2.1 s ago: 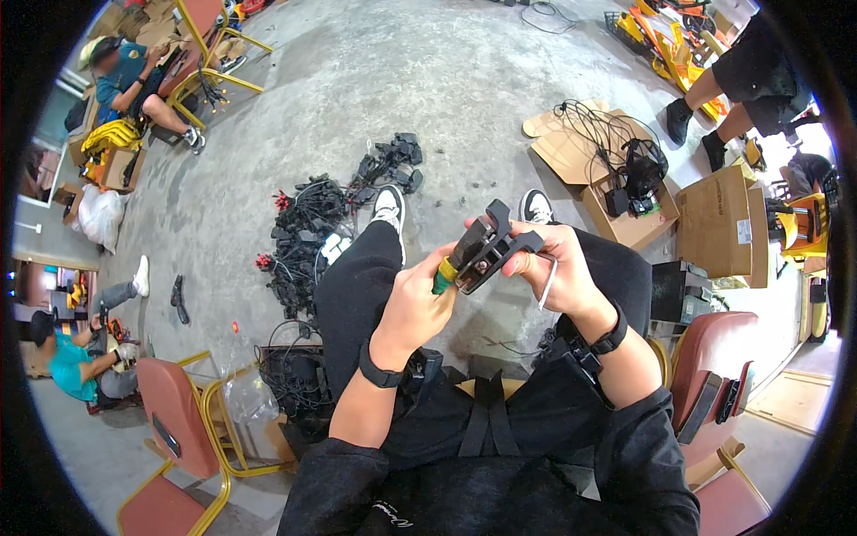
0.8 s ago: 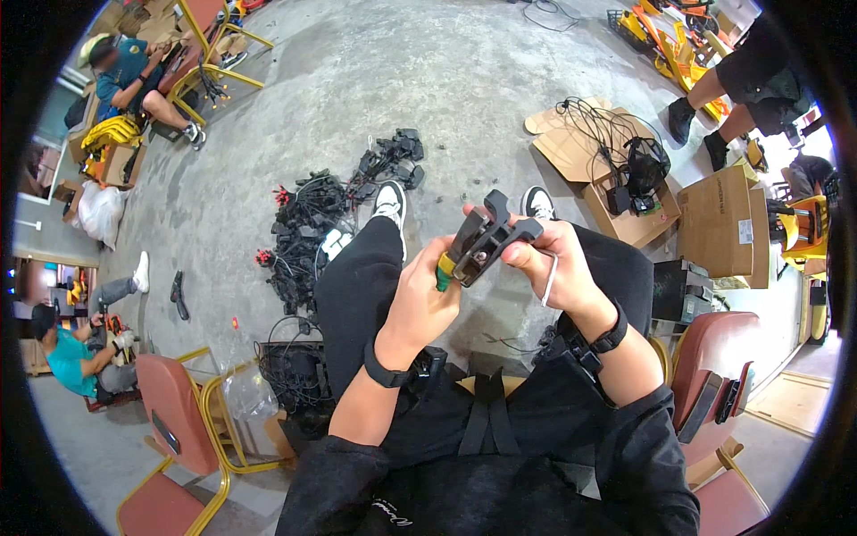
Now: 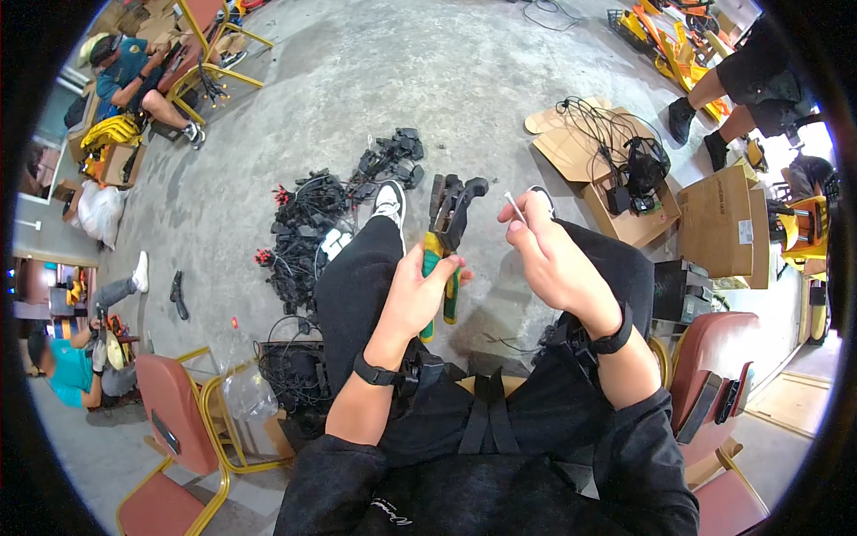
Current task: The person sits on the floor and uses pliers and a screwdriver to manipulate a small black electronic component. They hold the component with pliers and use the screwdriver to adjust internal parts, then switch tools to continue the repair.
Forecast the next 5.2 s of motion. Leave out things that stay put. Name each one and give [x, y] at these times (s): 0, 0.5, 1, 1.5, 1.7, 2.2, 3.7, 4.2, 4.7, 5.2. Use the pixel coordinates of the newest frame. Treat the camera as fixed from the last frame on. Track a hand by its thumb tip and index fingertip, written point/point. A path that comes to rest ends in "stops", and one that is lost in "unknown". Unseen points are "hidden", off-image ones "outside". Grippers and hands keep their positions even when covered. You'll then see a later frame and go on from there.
pliers with green and yellow handles: [437, 248] [440, 248] [441, 249] [441, 252] [440, 252] [441, 251] [439, 250] [436, 234] [442, 227] [441, 251]
silver L-shaped hex key: [517, 210] [492, 217] [508, 218] [496, 215] [492, 214] [492, 212] [493, 213] [527, 208] [506, 241] [489, 213]
left hand: [451, 258]/[456, 240] [418, 232]/[461, 234] [423, 237]/[459, 240] stops
right hand: [510, 221]/[511, 218] [492, 232]/[494, 220] [494, 230]/[495, 217] [495, 225]/[496, 212] [494, 223]/[474, 243] [492, 226]/[490, 210] [495, 227]/[488, 214] [496, 231]/[494, 210] [510, 205]/[484, 239] [493, 228]/[490, 221]

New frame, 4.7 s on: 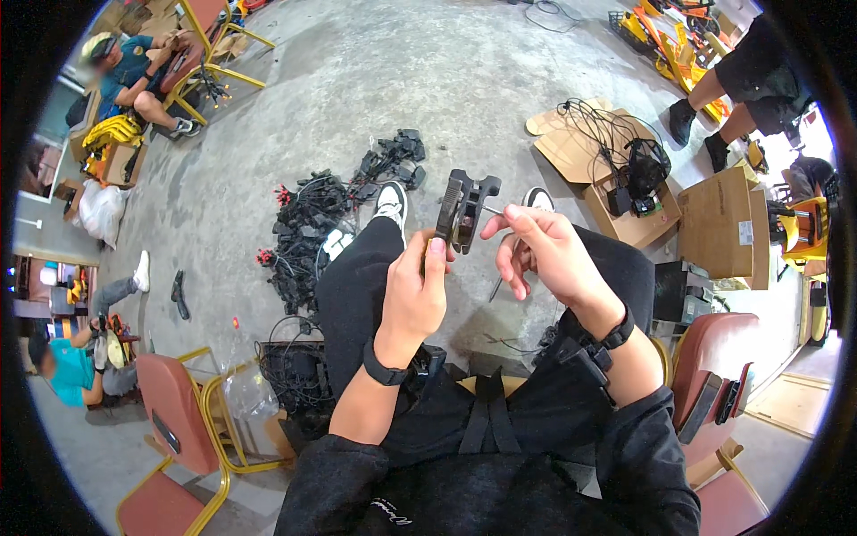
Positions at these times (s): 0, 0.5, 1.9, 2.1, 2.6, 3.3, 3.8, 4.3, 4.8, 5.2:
pliers with green and yellow handles: [445, 228] [443, 251] [439, 248] [440, 249] [435, 247] [433, 246] [433, 246] [433, 247] stops
silver L-shaped hex key: [508, 241] [490, 214] [517, 250] [517, 257] [492, 213] [496, 211] [526, 201] [507, 214] [505, 212] [505, 251]
left hand: [434, 239]/[450, 242] [430, 235]/[456, 249] [473, 252]/[456, 250] [474, 252]/[455, 249] [457, 255]/[447, 245] [451, 253]/[446, 248] [452, 254]/[446, 246] [452, 257]/[446, 251] [451, 258]/[449, 253] [444, 254]/[432, 234]
right hand: [511, 206]/[486, 239] [494, 229]/[492, 222] [510, 206]/[493, 237] [506, 214]/[492, 238] [497, 225]/[493, 224] [501, 227]/[497, 206] [502, 227]/[498, 206] [505, 224]/[500, 200] [514, 226]/[500, 206] [505, 219]/[480, 234]

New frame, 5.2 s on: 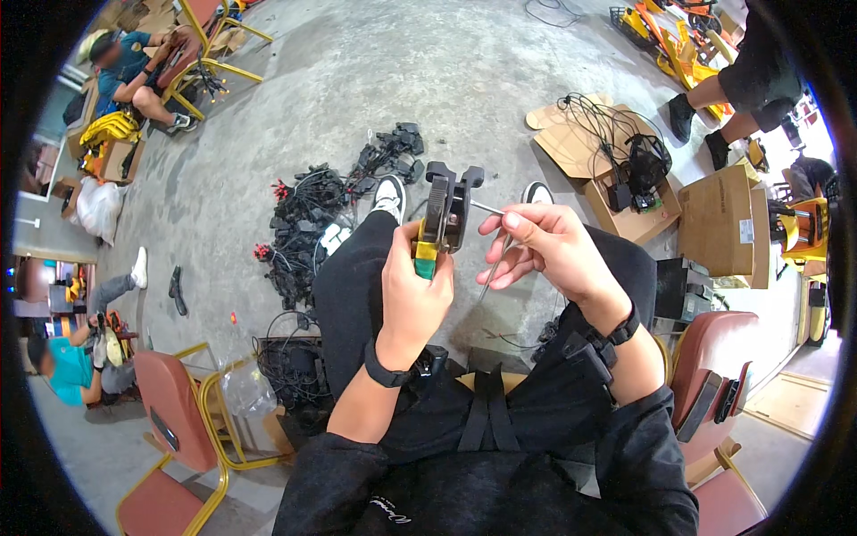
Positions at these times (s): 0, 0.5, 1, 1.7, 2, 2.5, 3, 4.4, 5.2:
silver L-shaped hex key: [506, 247] [496, 206] [493, 208] [491, 208] [501, 206] [519, 251] [492, 211] [516, 255] [516, 209]
left hand: [443, 249]/[431, 229] [447, 247]/[443, 241] [447, 247]/[443, 244] [449, 248]/[444, 246] [449, 254]/[439, 237] [448, 251]/[438, 236] [453, 249]/[450, 242] [445, 248]/[442, 240] [448, 248]/[449, 243]
right hand: [507, 214]/[481, 229] [500, 224]/[497, 201] [503, 224]/[499, 204] [505, 226]/[495, 203] [505, 219]/[499, 202] [519, 205]/[495, 227] [504, 228]/[491, 206] [518, 205]/[488, 225] [504, 227]/[489, 206]

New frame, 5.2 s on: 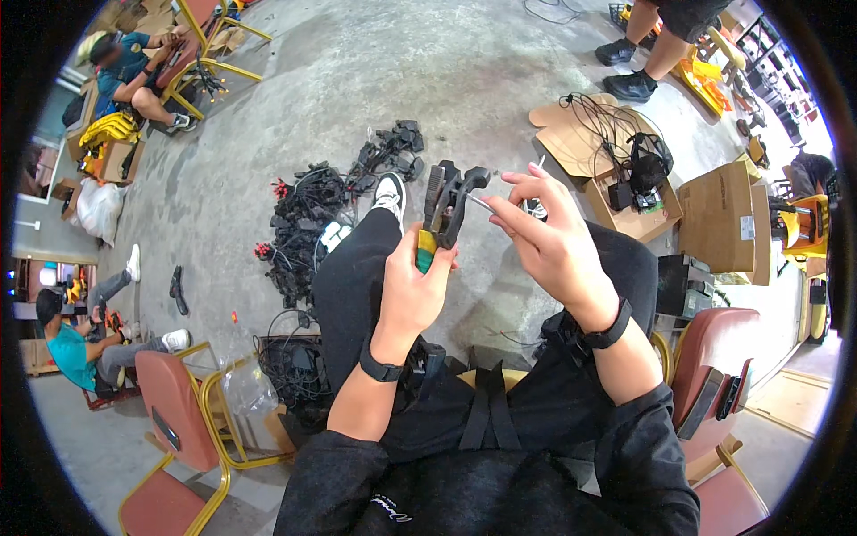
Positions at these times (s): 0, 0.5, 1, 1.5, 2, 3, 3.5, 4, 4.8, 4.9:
silver L-shaped hex key: [517, 205] [496, 205] [512, 240] [502, 201] [531, 196] [516, 252] [491, 214] [499, 212] stops
left hand: [449, 245]/[449, 240] [446, 250]/[436, 229] [449, 248]/[436, 228] [448, 243]/[443, 237] [451, 244]/[447, 240] [454, 246]/[445, 232] [455, 248]/[452, 236] [446, 249]/[437, 228] stops
right hand: [505, 223]/[490, 202] [508, 219]/[493, 202] [515, 207]/[488, 225] [506, 213]/[492, 210] [514, 225]/[498, 204] [507, 206]/[487, 220] [498, 229]/[491, 208] [504, 225]/[487, 218] [506, 218]/[490, 216] [504, 220]/[493, 207]

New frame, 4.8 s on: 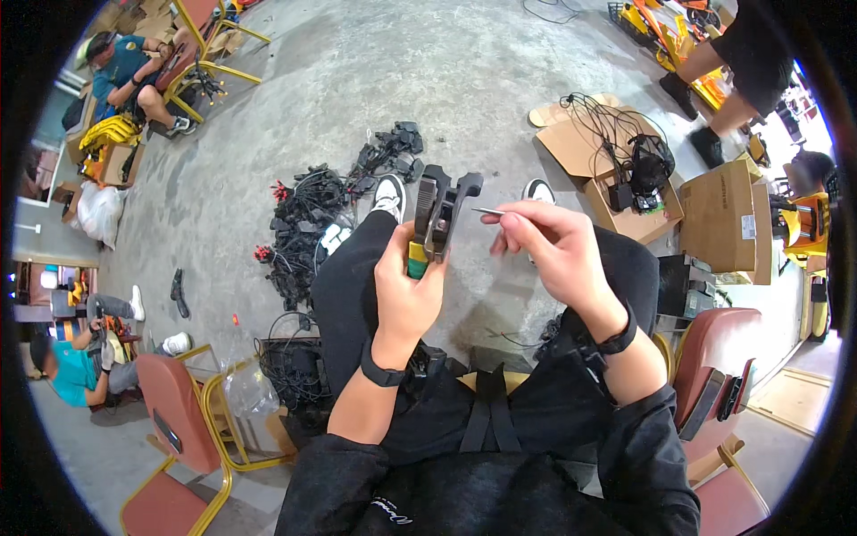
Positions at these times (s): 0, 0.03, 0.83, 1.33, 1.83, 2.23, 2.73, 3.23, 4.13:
black plastic bracket: [447, 210] [447, 210] [459, 211] stops
silver L-shaped hex key: [495, 212] [495, 212] [498, 221] [512, 256] [497, 230] [488, 227] [485, 223] [493, 213] [482, 221]
left hand: [447, 247]/[434, 229] [448, 249]/[435, 230] [446, 255]/[434, 235] [450, 248]/[438, 240] [462, 251]/[456, 244] [460, 254]/[452, 246] [455, 253]/[446, 253] [449, 250]/[443, 243] [453, 256]/[450, 244]
right hand: [503, 222]/[487, 220] [502, 223]/[491, 211] [496, 237]/[492, 224] [504, 208]/[495, 240] [500, 244]/[498, 244] [487, 247]/[498, 239] [492, 244]/[498, 233] [506, 206]/[493, 244] [488, 242]/[492, 229]

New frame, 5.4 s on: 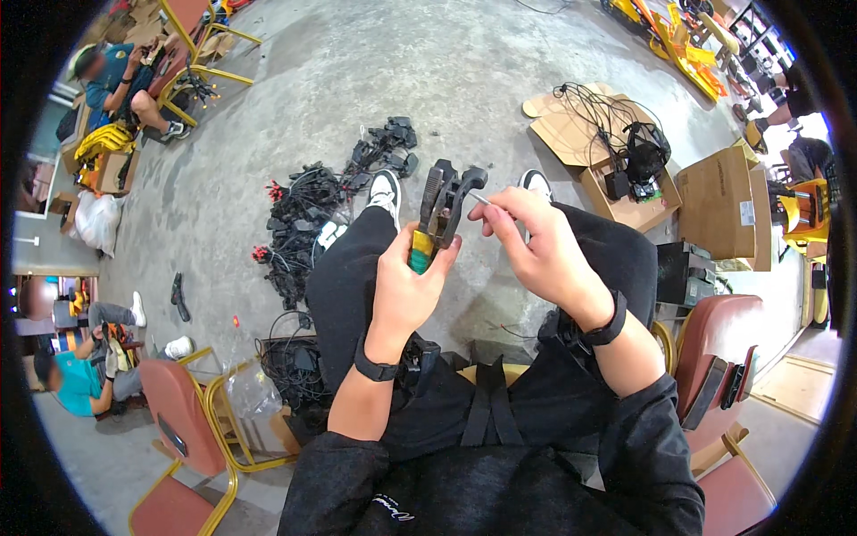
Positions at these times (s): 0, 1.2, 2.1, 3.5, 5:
black plastic bracket: [454, 201] [445, 206] [456, 204] [435, 195] [442, 199]
silver L-shaped hex key: [485, 201] [504, 242] [485, 214] [459, 202] [467, 201]
left hand: [456, 242]/[444, 236] [437, 241]/[427, 226] [430, 249]/[418, 221] [441, 238]/[432, 229] [436, 241]/[426, 231]
right hand: [490, 218]/[485, 211] [499, 204]/[480, 235] [482, 230]/[484, 217] [471, 213]/[459, 214] [473, 220]/[474, 205]

